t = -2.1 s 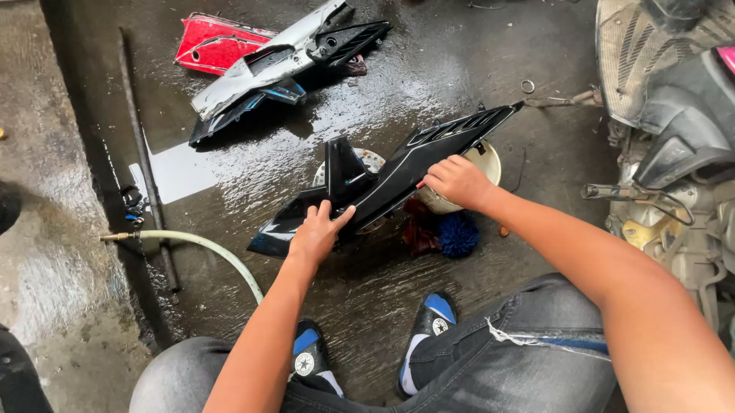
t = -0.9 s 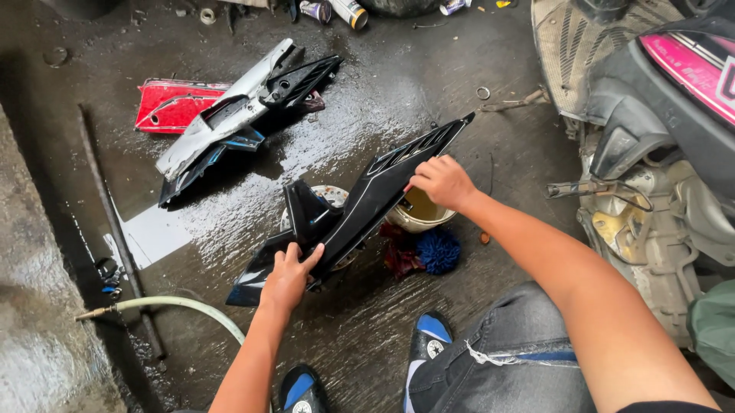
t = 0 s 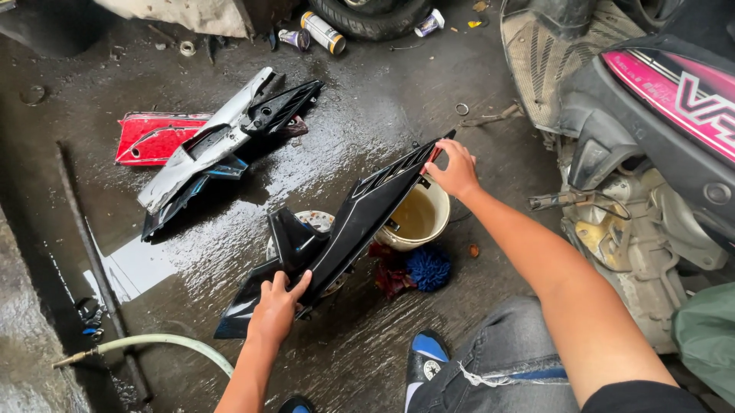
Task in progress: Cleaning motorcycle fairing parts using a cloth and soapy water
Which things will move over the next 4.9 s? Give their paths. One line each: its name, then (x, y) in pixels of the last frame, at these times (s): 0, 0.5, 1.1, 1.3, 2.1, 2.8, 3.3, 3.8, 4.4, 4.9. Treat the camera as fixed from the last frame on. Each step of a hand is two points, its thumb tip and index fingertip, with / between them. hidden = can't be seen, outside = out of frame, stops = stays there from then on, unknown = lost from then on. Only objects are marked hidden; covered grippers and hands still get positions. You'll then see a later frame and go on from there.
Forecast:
small red scrubbing cloth: (432, 159) (425, 170) (429, 161) (421, 170) (417, 175) (410, 177) (409, 179) (411, 179) (412, 177) hidden
left hand: (289, 303)/(309, 275) (288, 304)/(310, 277) (289, 306)/(309, 276) (287, 306)/(309, 276) (357, 269)/(363, 224) (350, 246)/(368, 219) stops
right hand: (429, 165)/(437, 146) (420, 185)/(430, 161) (421, 173)/(434, 150) (411, 183)/(424, 154) (408, 192)/(417, 161) (407, 190)/(415, 167) (404, 192)/(413, 170) (408, 188)/(416, 168) (401, 189)/(417, 165) (397, 173)/(422, 161)

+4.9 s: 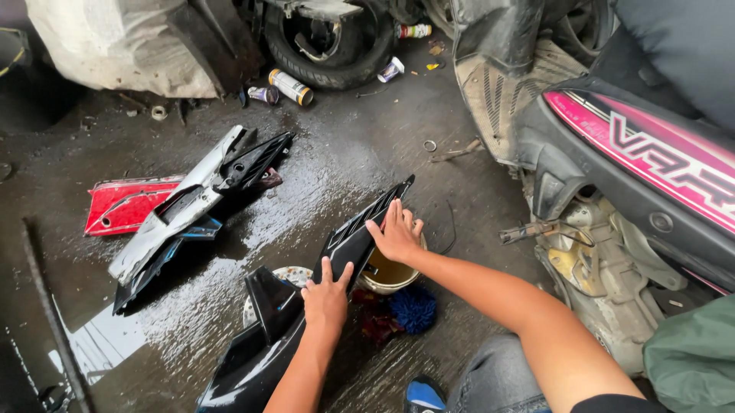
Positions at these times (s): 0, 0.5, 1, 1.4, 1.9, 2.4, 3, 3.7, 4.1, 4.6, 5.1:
small red scrubbing cloth: hidden hidden hidden (406, 193) (397, 206) (381, 211) (338, 264) (365, 253) (377, 222) (388, 221) (371, 217)
left hand: (332, 296)/(350, 266) (338, 294)/(351, 264) (333, 297)/(349, 266) (336, 298)/(351, 266) (337, 295)/(351, 265) (346, 311)/(341, 281) (338, 262)/(336, 257) (366, 249)/(359, 245) (377, 218)/(374, 217) (363, 245)/(352, 238) (304, 359)/(308, 329)
right hand: (369, 219)/(395, 203) (373, 229)/(396, 206) (371, 229)/(395, 207) (383, 211)/(403, 197) (382, 226)/(394, 216) (390, 241)/(381, 237) (389, 260)/(391, 260) (394, 249)/(396, 261) (384, 215)/(380, 195) (383, 227)/(379, 212) (388, 241)/(370, 226)

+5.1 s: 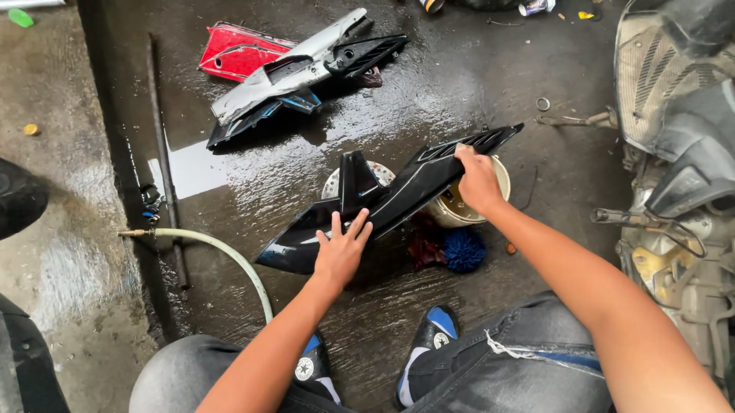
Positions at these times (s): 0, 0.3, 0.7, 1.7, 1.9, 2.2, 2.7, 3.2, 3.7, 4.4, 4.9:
black vented fairing panel: (390, 201) (389, 201) (390, 203) (390, 202) (388, 200) (389, 201) (391, 199) (392, 201) (393, 202) (390, 197) (399, 186)
small red scrubbing cloth: (461, 148) hidden hidden hidden (421, 166) hidden hidden hidden hidden hidden (406, 189)
right hand: (467, 177)/(455, 156) (423, 208)/(399, 199) (458, 181)/(449, 154) (422, 182)/(411, 165) (400, 204)/(392, 188) (427, 160)/(422, 144) (458, 170)/(446, 150) (432, 198)/(413, 176) (453, 185)/(432, 162) (445, 199)/(417, 181) (407, 225)/(382, 204)

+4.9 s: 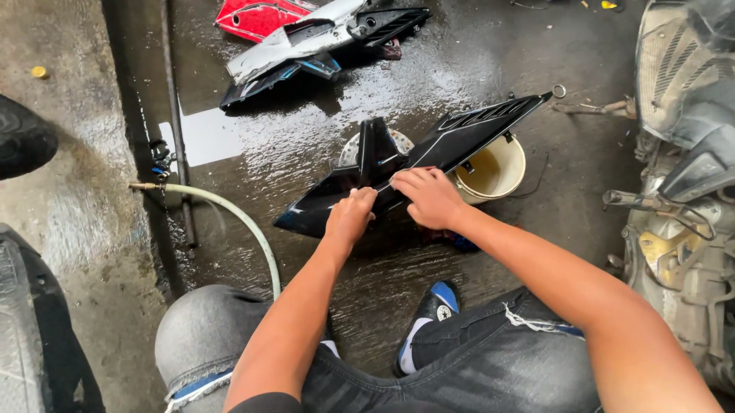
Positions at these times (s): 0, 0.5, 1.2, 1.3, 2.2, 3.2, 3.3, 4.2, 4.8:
small red scrubbing cloth: (418, 170) (407, 177) (407, 181) (411, 163) (402, 184) hidden hidden hidden (383, 182)
left hand: (367, 220)/(373, 195) (365, 218)/(357, 203) (349, 211)/(349, 192) (347, 206)/(349, 191) (343, 223)/(355, 173) (341, 214)/(357, 173) (340, 213)/(358, 173) (342, 207)/(358, 173) (343, 208)/(359, 172)
right hand: (416, 205)/(394, 183) (401, 214)/(378, 190) (404, 216)/(379, 192) (424, 195)/(406, 167) (395, 222)/(373, 195) (472, 152)/(466, 124) (478, 150)/(477, 123) (423, 191)/(404, 170) (388, 212)/(368, 190)

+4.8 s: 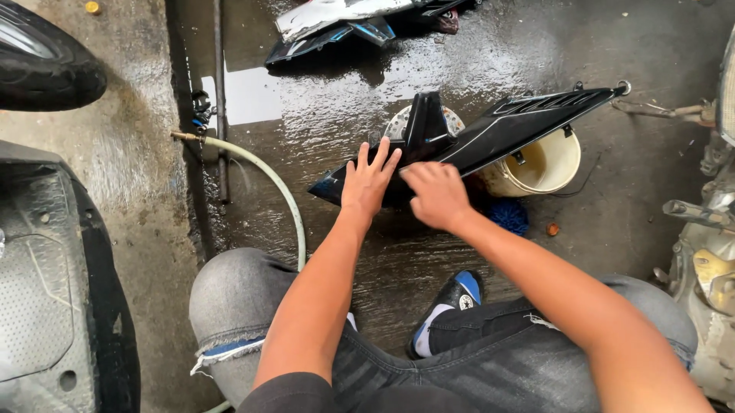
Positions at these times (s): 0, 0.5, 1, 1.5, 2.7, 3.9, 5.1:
small red scrubbing cloth: (420, 165) (447, 158) (431, 123) (434, 117) (446, 132) (456, 148) (423, 146)
left hand: (374, 186)/(397, 151) (374, 185)/(398, 151) (378, 180)/(398, 150) (379, 179)/(398, 152) (379, 183)/(398, 153) (370, 172)/(372, 144) (377, 166)/(374, 161)
right hand: (421, 197)/(404, 172) (426, 197)/(421, 156) (414, 167)/(410, 123) (420, 157)/(405, 128) (431, 178)/(427, 129) (440, 184)/(428, 158) (409, 181)/(396, 145)

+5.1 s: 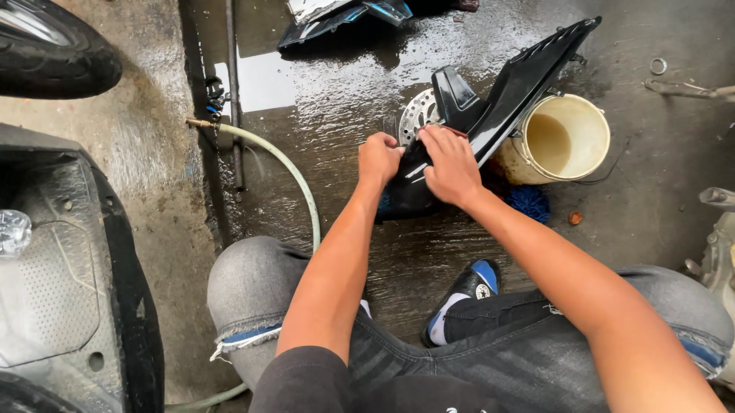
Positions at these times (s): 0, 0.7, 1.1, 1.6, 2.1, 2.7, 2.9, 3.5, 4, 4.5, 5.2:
small red scrubbing cloth: (448, 131) hidden hidden (424, 163) (400, 187) (411, 190) (424, 185) (435, 189) (466, 149) (465, 145) (408, 183)
left hand: (400, 153)/(396, 147) (402, 166)/(399, 161) (404, 163)/(413, 126) (408, 126)/(399, 154) (414, 135)/(410, 153) (402, 169)/(419, 139) (403, 167)/(420, 139) (415, 138)/(410, 163) (405, 171)/(421, 143) stops
right hand: (433, 167)/(421, 130) (428, 163)/(419, 124) (439, 173)/(421, 146) (419, 201)/(398, 179) (405, 228)/(379, 208) (416, 235)/(390, 212) (428, 228)/(400, 205) (449, 238)/(413, 212) (459, 196)/(442, 157) (458, 187)/(448, 153) (407, 225)/(385, 200)

